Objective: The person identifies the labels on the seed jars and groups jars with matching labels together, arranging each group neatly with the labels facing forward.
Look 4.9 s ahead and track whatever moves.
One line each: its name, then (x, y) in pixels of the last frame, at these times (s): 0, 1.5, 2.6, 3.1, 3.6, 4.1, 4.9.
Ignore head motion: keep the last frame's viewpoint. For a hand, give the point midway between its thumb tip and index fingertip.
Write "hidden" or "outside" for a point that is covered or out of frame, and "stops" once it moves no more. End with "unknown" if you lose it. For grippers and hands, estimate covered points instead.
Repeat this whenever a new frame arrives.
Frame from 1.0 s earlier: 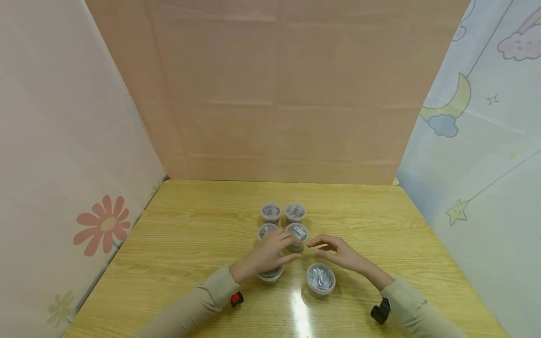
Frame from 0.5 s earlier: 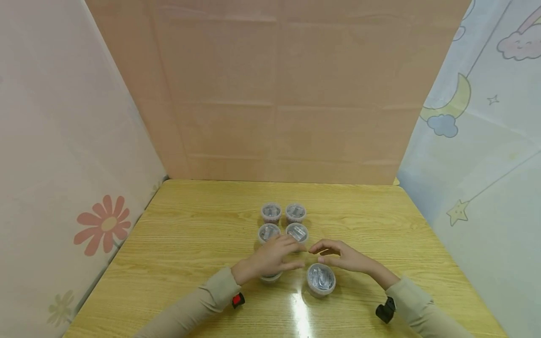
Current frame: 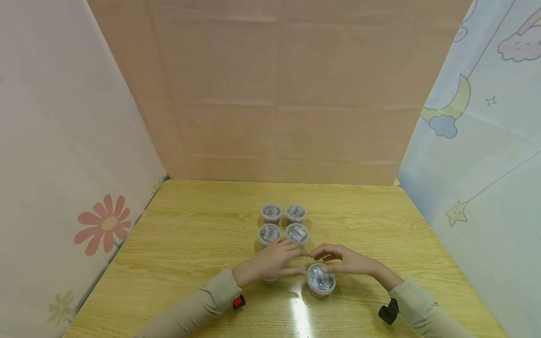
clear seed jar with purple label: (320, 280) (321, 280) (319, 272) (317, 264) (314, 259) (310, 253) (304, 239)
left hand: (312, 268) (316, 280) (316, 272) (313, 265) (311, 258) (309, 255) (302, 242)
right hand: (323, 265) (330, 279) (328, 271) (326, 265) (324, 259) (320, 251) (315, 238)

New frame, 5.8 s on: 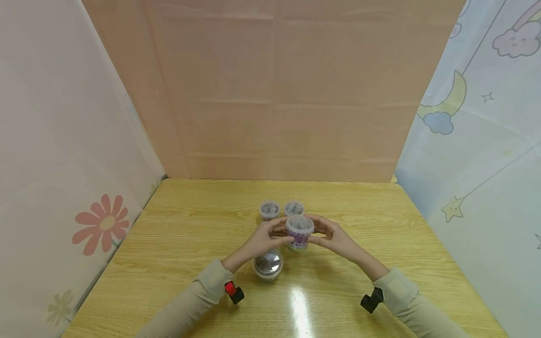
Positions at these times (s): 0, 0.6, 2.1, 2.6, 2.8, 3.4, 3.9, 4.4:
clear seed jar with purple label: (299, 231) (298, 230) (305, 219) (306, 216) (307, 216) (311, 213) stops
left hand: (296, 231) (297, 229) (305, 217) (307, 214) (309, 213) (310, 210) stops
right hand: (312, 230) (313, 228) (319, 216) (320, 214) (321, 214) (325, 212) stops

